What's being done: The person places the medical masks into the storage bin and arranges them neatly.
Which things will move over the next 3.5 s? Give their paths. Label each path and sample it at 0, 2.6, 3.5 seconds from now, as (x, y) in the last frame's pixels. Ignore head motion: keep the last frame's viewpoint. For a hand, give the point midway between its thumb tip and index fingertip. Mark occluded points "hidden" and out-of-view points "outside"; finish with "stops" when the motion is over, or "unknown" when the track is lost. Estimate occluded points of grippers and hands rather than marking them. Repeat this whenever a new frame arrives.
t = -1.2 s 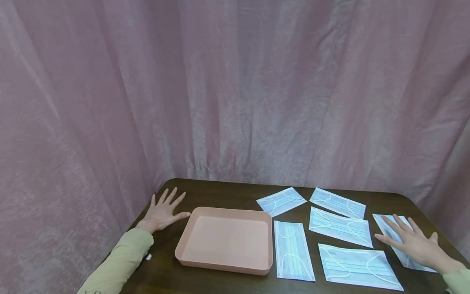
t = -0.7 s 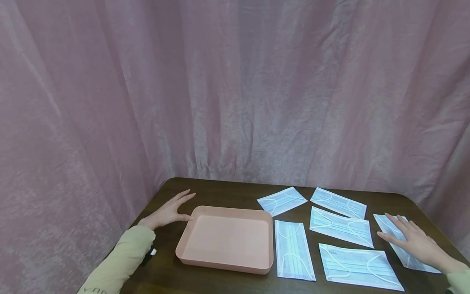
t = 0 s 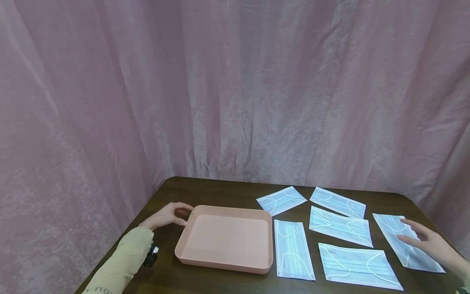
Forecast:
light blue medical mask: (405, 242) (397, 217) hidden
right hand: (396, 225) (409, 223) unknown

